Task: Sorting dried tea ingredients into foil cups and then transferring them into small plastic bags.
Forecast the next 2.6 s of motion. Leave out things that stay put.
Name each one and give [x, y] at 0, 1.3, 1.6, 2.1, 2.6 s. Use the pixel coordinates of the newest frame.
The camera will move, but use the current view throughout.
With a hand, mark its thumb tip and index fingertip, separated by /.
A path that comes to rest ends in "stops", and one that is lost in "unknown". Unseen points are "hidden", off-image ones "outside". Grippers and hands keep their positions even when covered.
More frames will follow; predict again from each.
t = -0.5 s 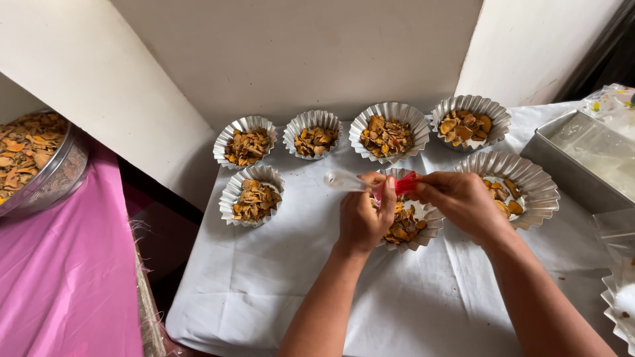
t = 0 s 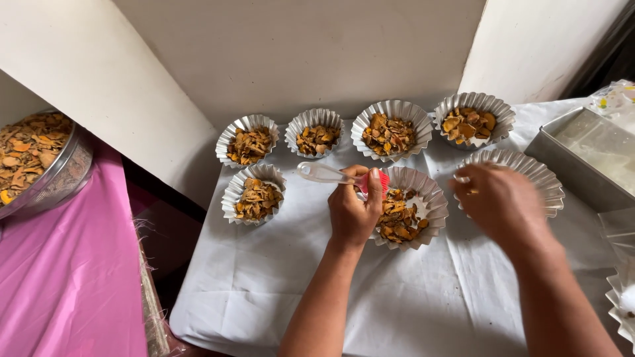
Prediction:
red silicone brush with clear handle: [344, 178] [330, 173] [341, 173] [340, 171] [355, 177]
dried brown tea slice: hidden [426, 176] [475, 197] hidden hidden
left hand: [374, 174]/[369, 175] [363, 170]/[354, 169] [371, 172]/[362, 169] [371, 167]/[360, 166] [384, 174]/[375, 175]
right hand: [454, 181]/[457, 177] [445, 191]/[435, 184] [479, 198]/[498, 209] [401, 223]/[411, 230] [411, 189]/[410, 188]

